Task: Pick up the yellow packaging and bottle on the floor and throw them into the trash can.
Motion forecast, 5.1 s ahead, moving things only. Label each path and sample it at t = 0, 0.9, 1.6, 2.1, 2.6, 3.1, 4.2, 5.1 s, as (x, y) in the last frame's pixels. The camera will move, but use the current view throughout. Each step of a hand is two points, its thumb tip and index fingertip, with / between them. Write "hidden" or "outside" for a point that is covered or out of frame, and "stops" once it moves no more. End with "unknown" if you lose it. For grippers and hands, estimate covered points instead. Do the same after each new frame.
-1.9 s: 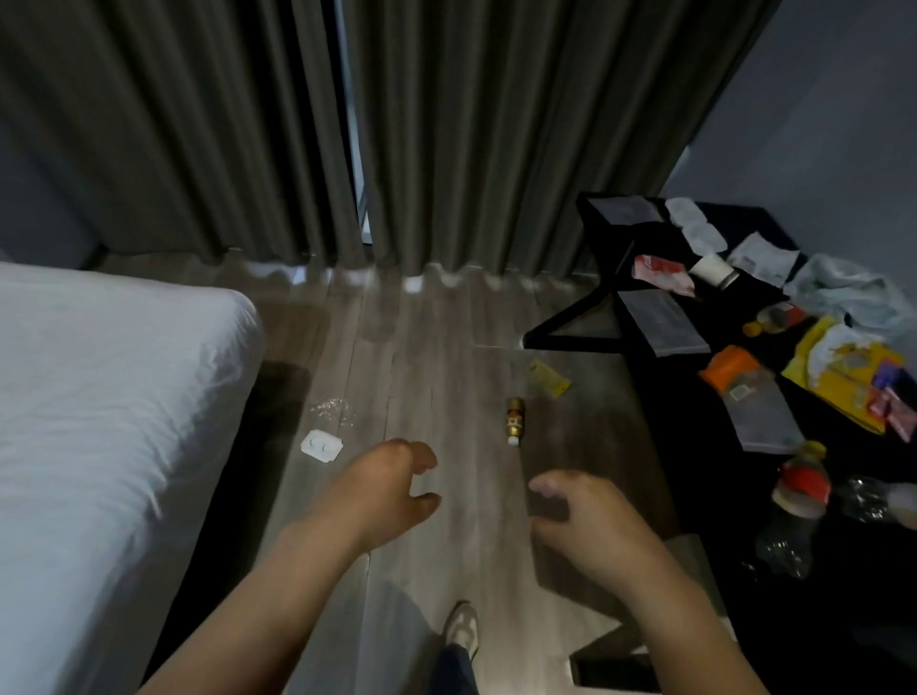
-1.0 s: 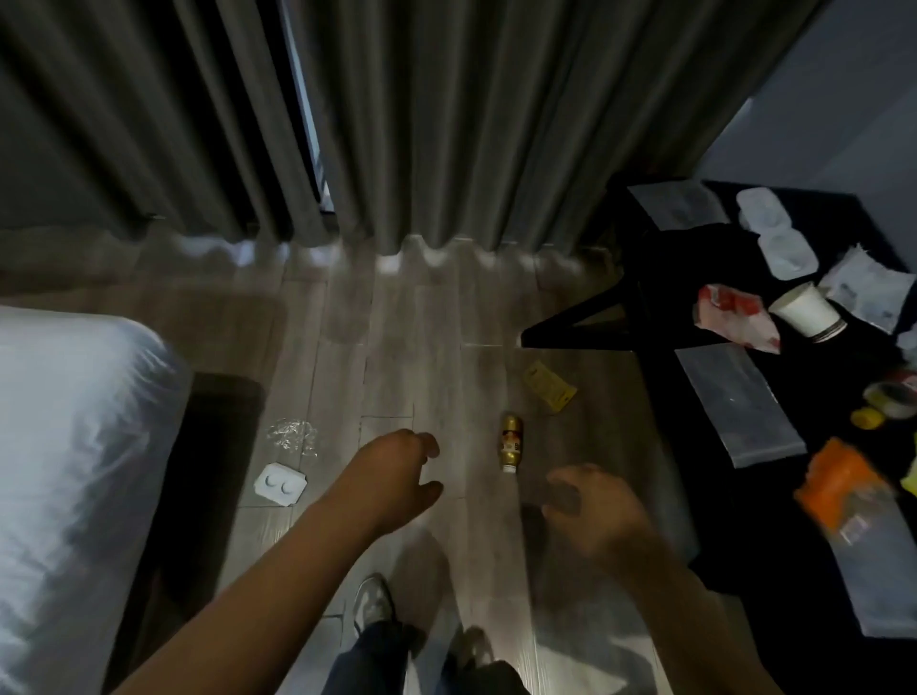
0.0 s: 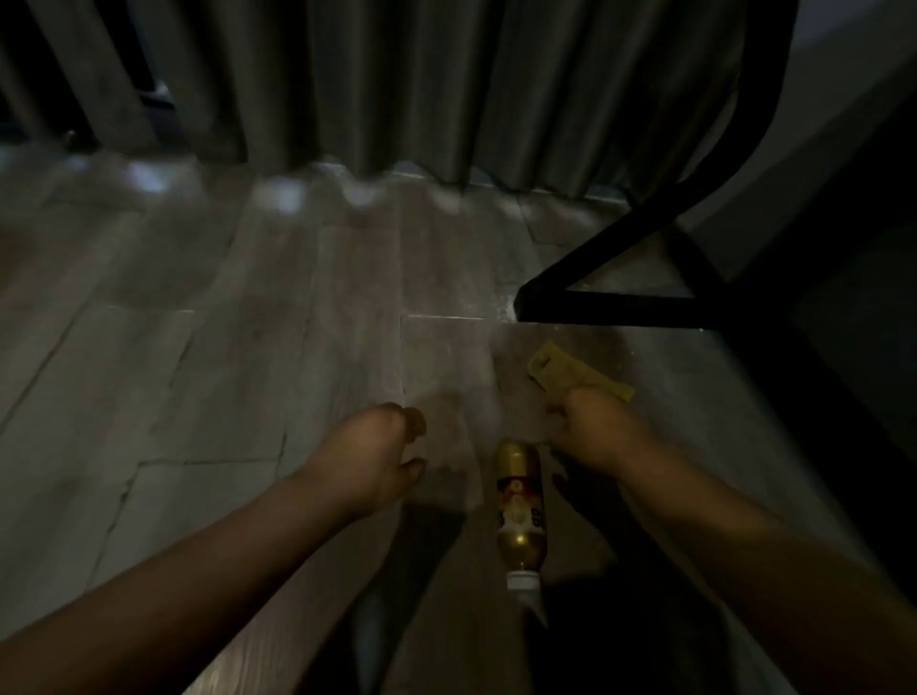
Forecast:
yellow plastic packet: (573, 371) (579, 382) (568, 378) (415, 401) (219, 534) outside outside outside
left hand: (429, 458)/(429, 421) (479, 474)/(478, 460) (467, 470)/(471, 452) (403, 476)/(415, 412) (174, 560)/(175, 562) outside outside outside
right hand: (546, 429)/(545, 417) (578, 422)/(582, 407) (579, 413)/(582, 416) (461, 418)/(461, 414) (235, 552)/(245, 544) (27, 616)/(20, 578) (78, 601)/(70, 561) (109, 611)/(119, 582)

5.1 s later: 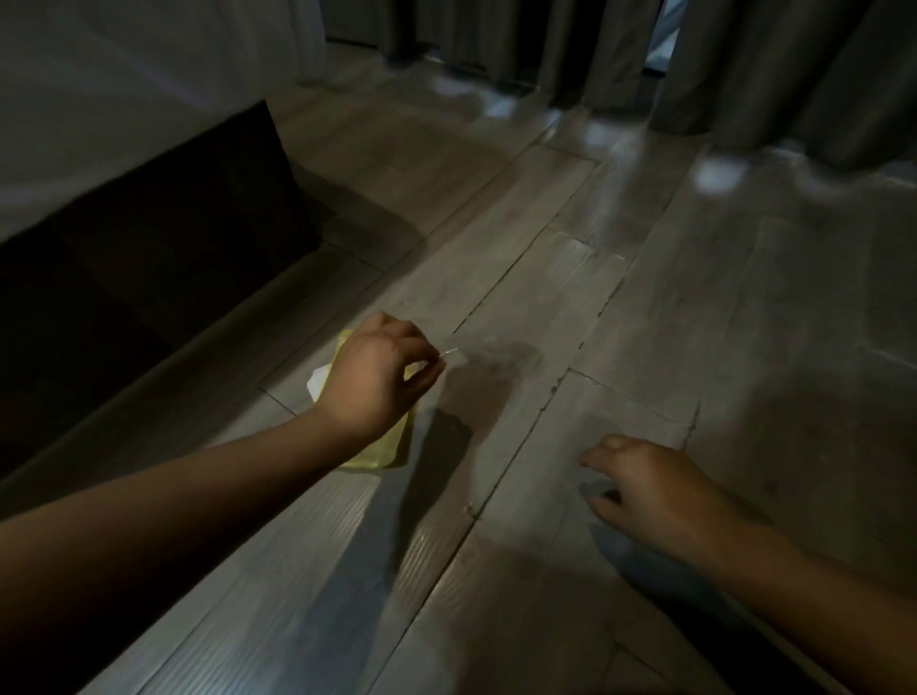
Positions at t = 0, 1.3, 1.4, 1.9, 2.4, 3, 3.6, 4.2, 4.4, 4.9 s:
yellow plastic packet: (375, 430) (380, 394) (382, 393) (383, 398) (429, 402) (735, 512) (873, 576) (851, 569) (833, 544) outside
clear crumpled plastic film: (441, 357) (371, 358) (370, 358) (370, 359) (425, 361) (687, 446) (790, 497) (773, 493) (759, 469) (848, 254)
left hand: (439, 361)/(439, 360) (417, 413)/(368, 343) (419, 413)/(371, 343) (408, 423)/(376, 359) (448, 427)/(426, 359) (778, 590)/(748, 456) (907, 661)/(889, 517) (888, 657)/(858, 508) (872, 631)/(847, 486) outside
right hand: (582, 480)/(577, 460) (537, 495)/(524, 452) (532, 495)/(520, 452) (522, 489)/(512, 454) (552, 482)/(547, 457) outside/(904, 591) outside outside outside outside

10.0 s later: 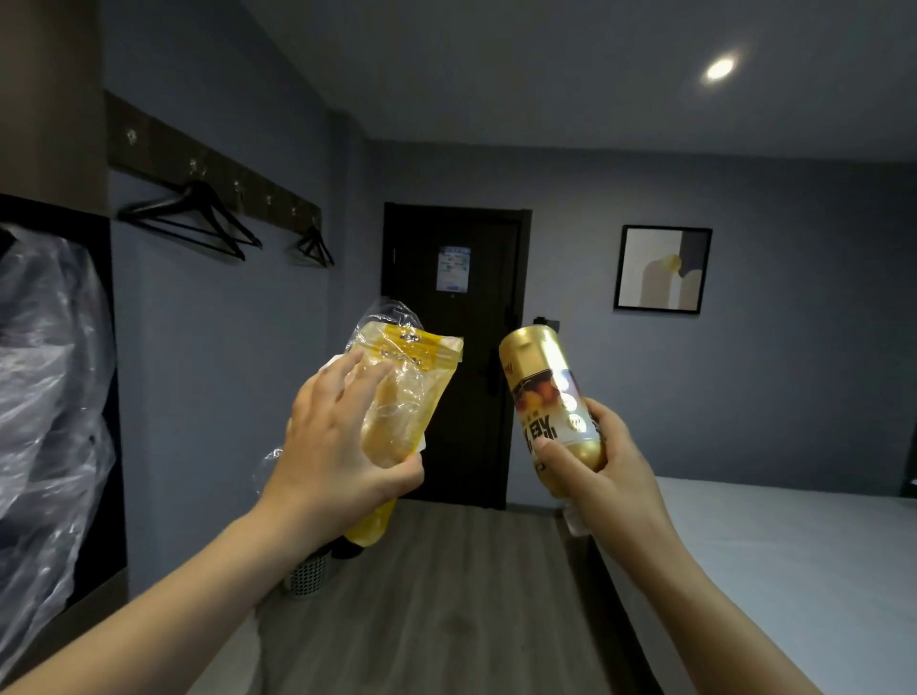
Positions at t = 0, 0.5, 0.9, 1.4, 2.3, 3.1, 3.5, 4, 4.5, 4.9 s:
yellow plastic packet: (401, 416) (388, 366) (391, 358) (382, 354) (349, 360) (323, 411) (315, 448) (313, 507) (314, 523) (316, 516)
gold drink bottle: (552, 410) (469, 365) (447, 359) (420, 355) (381, 364) (356, 406) (351, 438) (356, 474) (360, 492) (356, 499)
clear crumpled plastic film: (393, 361) (383, 345) (384, 345) (373, 349) (345, 361) (321, 412) hidden hidden hidden hidden
left hand: (423, 461)/(397, 359) (399, 391)/(385, 345) (397, 378)/(386, 345) (384, 371)/(374, 347) (352, 374)/(346, 358) (329, 415)/(316, 412) (320, 446)/(313, 450) (323, 502)/(309, 505) (324, 517)/(310, 521) (325, 511)/(317, 515)
right hand: (539, 443)/(571, 393) (465, 383)/(482, 359) (443, 372)/(456, 354) (417, 364)/(425, 351) (378, 369)/(385, 361) (355, 407)/(358, 404) (349, 436)/(354, 435) (352, 471)/(359, 473) (357, 490)/(363, 492) (354, 495)/(360, 494)

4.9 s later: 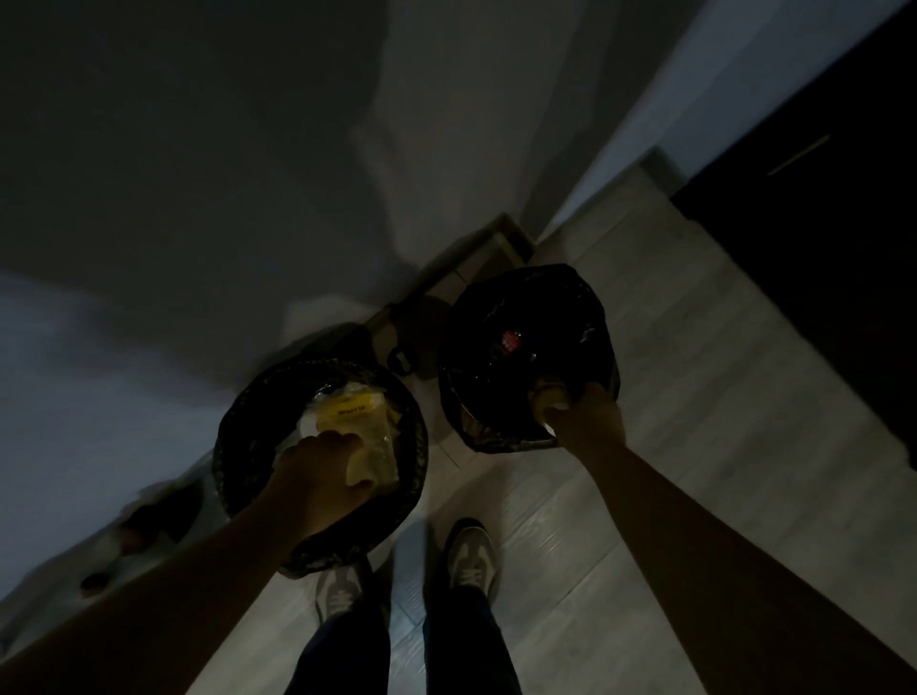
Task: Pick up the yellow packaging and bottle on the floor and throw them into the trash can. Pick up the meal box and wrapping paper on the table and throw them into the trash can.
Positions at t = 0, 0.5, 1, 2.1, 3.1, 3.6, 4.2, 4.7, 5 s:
yellow plastic packet: (358, 434) (355, 447) outside hidden hidden hidden hidden hidden hidden
gold drink bottle: (550, 401) (499, 396) (499, 396) hidden hidden hidden hidden hidden hidden
left hand: (377, 472)/(362, 433) (371, 486)/(361, 436) outside/(291, 462) unknown
right hand: (547, 408)/(579, 392) (555, 441)/(564, 429) (905, 683)/(793, 444) unknown

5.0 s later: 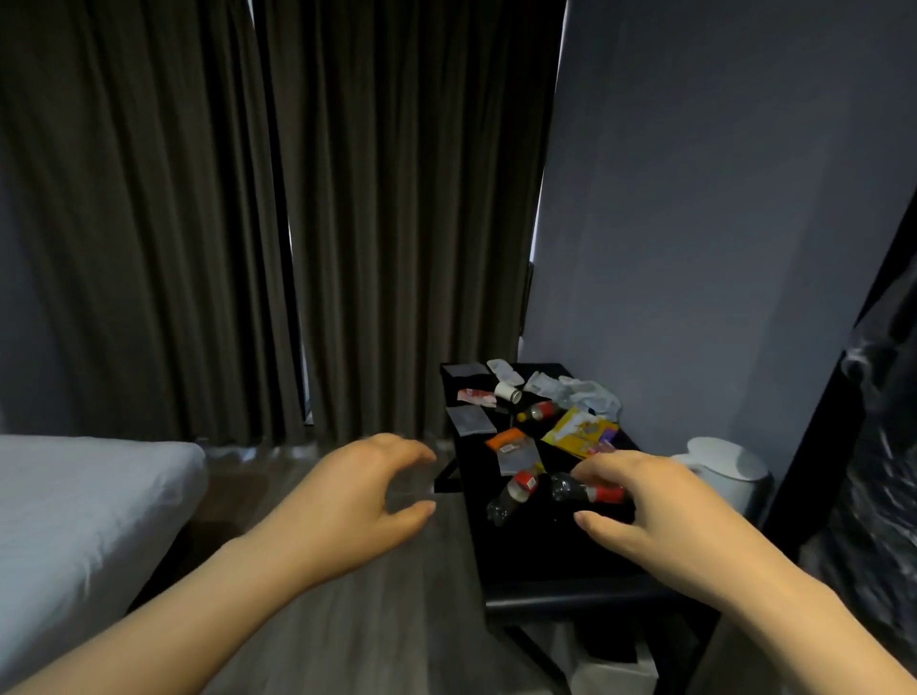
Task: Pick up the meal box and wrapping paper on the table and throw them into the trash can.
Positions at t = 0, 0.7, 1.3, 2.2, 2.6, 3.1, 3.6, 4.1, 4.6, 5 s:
left hand: (437, 503)/(444, 448) (373, 379)/(381, 360) (423, 351)/(430, 341) (423, 323)/(430, 318) (432, 327)/(439, 323) (461, 325)/(465, 323) (487, 343)/(492, 343) (498, 367)/(514, 362) (498, 377)/(517, 372) (487, 361)/(493, 362)
right hand: (569, 515)/(562, 480) (433, 389)/(437, 372) (468, 364)/(470, 359) (459, 333)/(462, 330) (462, 337)/(469, 334) (493, 338)/(497, 338) (511, 356)/(518, 358) (526, 371)/(545, 374) (527, 381)/(554, 384) (519, 378)/(545, 382)

